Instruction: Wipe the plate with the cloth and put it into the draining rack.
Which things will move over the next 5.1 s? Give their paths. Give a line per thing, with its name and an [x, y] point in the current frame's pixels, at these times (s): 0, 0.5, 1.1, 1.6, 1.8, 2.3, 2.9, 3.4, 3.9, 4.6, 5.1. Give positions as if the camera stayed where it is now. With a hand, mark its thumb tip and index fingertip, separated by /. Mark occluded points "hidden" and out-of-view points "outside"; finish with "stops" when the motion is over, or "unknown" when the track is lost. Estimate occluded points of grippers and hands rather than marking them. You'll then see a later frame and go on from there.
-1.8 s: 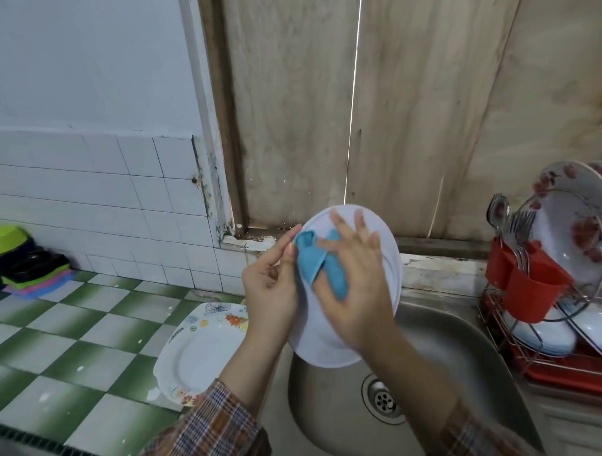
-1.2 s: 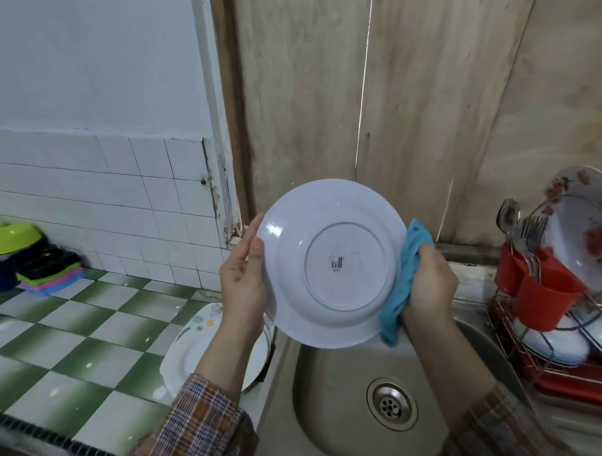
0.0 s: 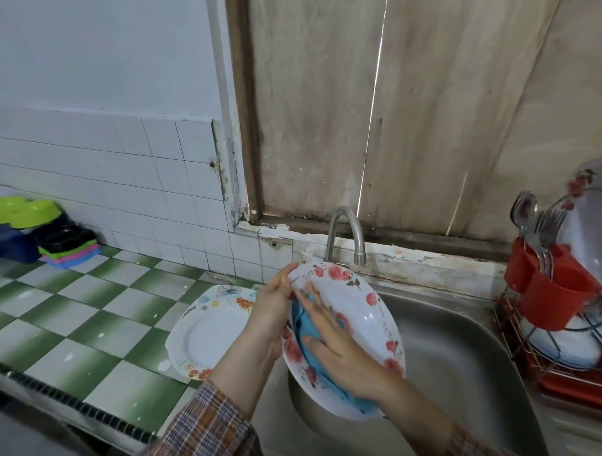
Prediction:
white plate with pink roses: [344, 339] [389, 354] [454, 362] [463, 328] [430, 297] [491, 334] [440, 284] [398, 265] [369, 235] [397, 274] [384, 261]
blue cloth: [315, 343] [398, 336] [458, 304] [433, 287] [407, 313] [475, 254] [502, 237] [402, 271] [376, 257] [394, 206] [341, 242]
left hand: [287, 278]/[305, 265] [336, 282]/[353, 270] [407, 284]/[420, 268] [431, 264]/[432, 246] [372, 239]/[385, 225] [442, 262]/[452, 241] [379, 238]/[395, 219] [347, 210]/[358, 190] [292, 217]/[300, 211] [325, 227]/[334, 210] [322, 224]/[327, 207]
right hand: [300, 332]/[299, 288] [370, 308]/[390, 273] [457, 288]/[482, 262] [422, 273]/[445, 237] [394, 324]/[385, 286] [481, 238]/[507, 198] [491, 242]/[531, 209] [403, 282]/[409, 245] [379, 265]/[377, 225] [389, 215]/[400, 175] [335, 252]/[342, 210]

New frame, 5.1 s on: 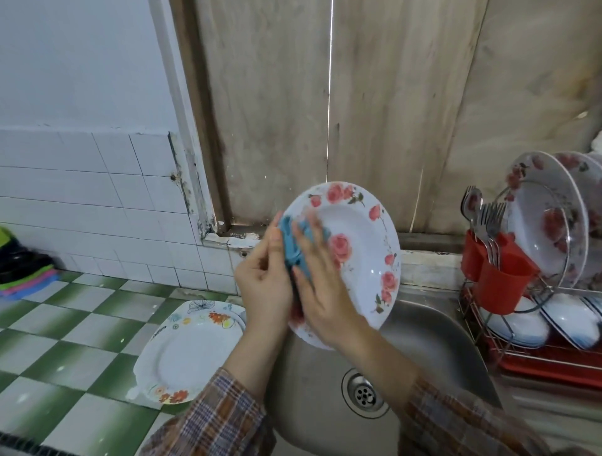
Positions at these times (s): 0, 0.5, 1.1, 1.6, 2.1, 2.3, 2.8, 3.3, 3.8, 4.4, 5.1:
white plate with pink roses: [339, 264] [322, 256] [373, 320] [537, 438] outside outside outside outside outside outside outside
blue cloth: [296, 249] [429, 282] [462, 393] outside outside outside outside outside outside outside [593, 441]
left hand: [275, 232]/[280, 215] [240, 249]/[248, 234] [300, 297]/[310, 286] [440, 342]/[426, 307] outside outside outside outside outside outside outside/[455, 379]
right hand: [292, 259]/[296, 217] [437, 264]/[441, 227] [433, 343]/[467, 289] [590, 444]/outside outside outside outside outside outside outside outside/[573, 402]

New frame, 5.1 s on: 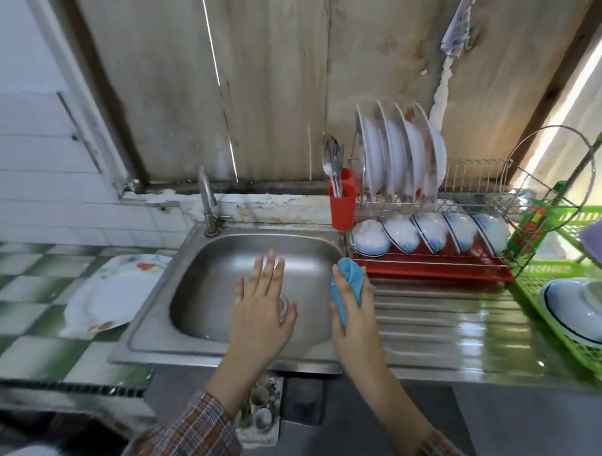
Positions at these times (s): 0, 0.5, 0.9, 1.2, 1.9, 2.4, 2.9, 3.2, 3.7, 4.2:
blue cloth: [347, 285] [191, 288] [121, 286] [113, 280] [121, 293] [125, 297] [125, 274] [109, 240] [56, 178] outside
cream plate with orange flowers: [118, 295] [118, 295] [118, 295] [118, 295] [102, 287] [85, 298] [67, 285] [42, 251] outside outside
left hand: [293, 302]/[280, 264] [148, 311]/[131, 273] [100, 307]/[100, 283] [117, 315]/[117, 290] [102, 321]/[117, 300] [84, 334]/[105, 317] [64, 298]/[73, 272] [42, 253]/[32, 226] outside outside
right hand: [331, 302]/[334, 262] [184, 305]/[172, 269] [120, 290]/[115, 255] [107, 286]/[107, 258] [120, 308]/[116, 282] [120, 292]/[125, 266] [123, 261]/[137, 235] [107, 226]/[119, 205] [41, 148]/[42, 139] outside

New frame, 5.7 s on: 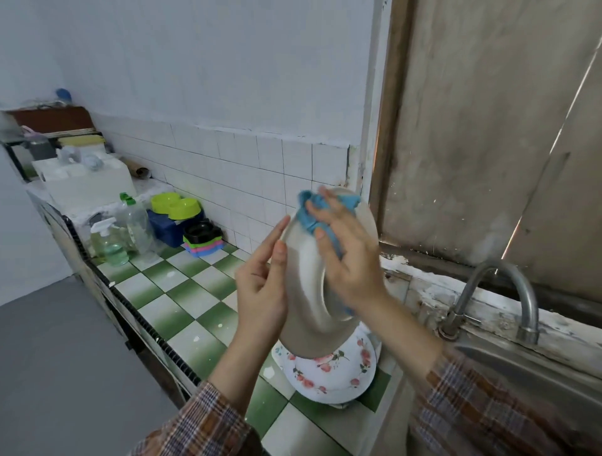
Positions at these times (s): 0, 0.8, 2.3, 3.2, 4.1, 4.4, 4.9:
blue cloth: [325, 224] [361, 265] [367, 280] [313, 265] [330, 256] [270, 304] [266, 311]
cream plate with orange flowers: [325, 273] [304, 272] [307, 305] [322, 315] [301, 290] [291, 295] [297, 297]
left hand: [281, 243]/[281, 213] [247, 247]/[253, 224] [236, 288]/[240, 266] [268, 266]/[270, 235] [254, 258]/[246, 227] [231, 268]/[221, 236] [238, 274]/[228, 241]
right hand: [318, 225]/[308, 202] [365, 233]/[362, 211] [339, 249]/[338, 253] [308, 247]/[327, 213] [328, 245]/[343, 213] [275, 311]/[267, 268] [268, 319]/[268, 270]

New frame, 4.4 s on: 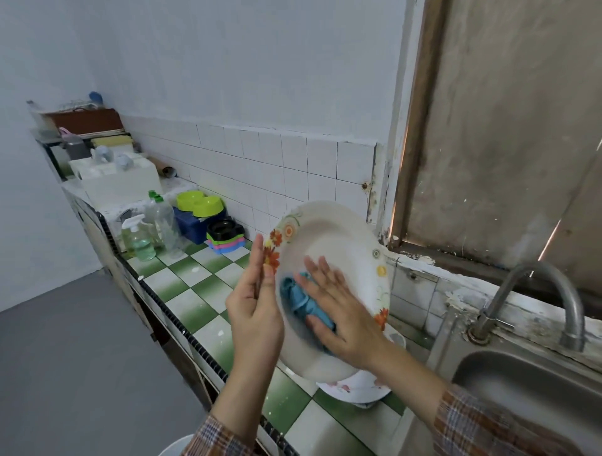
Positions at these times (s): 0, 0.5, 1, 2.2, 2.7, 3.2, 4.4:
blue cloth: [303, 301] [300, 307] [307, 255] [284, 273] [324, 229] [336, 235] [312, 239]
cream plate with orange flowers: [326, 291] [332, 294] [348, 316] [329, 281] [341, 294] [324, 283] [328, 292]
left hand: [267, 264]/[259, 232] [273, 270]/[266, 238] [299, 276]/[291, 250] [264, 258]/[260, 234] [280, 264]/[279, 238] [264, 269]/[251, 240] [275, 266]/[266, 243]
right hand: [307, 307]/[300, 265] [301, 315]/[302, 267] [309, 251]/[315, 213] [283, 282]/[291, 239] [320, 230]/[344, 192] [329, 233]/[342, 197] [310, 221]/[318, 191]

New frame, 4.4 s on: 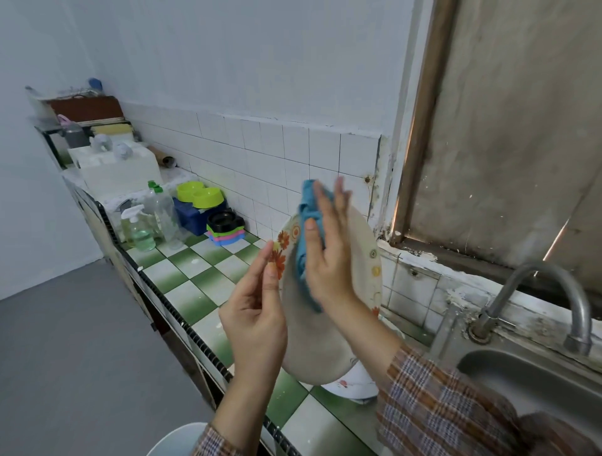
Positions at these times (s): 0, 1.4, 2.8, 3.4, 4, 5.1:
blue cloth: [311, 235] [309, 301] outside hidden hidden hidden
cream plate with orange flowers: [326, 291] [290, 278] [466, 395] hidden hidden hidden
left hand: [272, 264]/[263, 240] [224, 257]/[215, 234] [397, 353]/[380, 309] unknown
right hand: [310, 217]/[318, 185] [308, 311]/[304, 271] [538, 441]/[601, 366] unknown

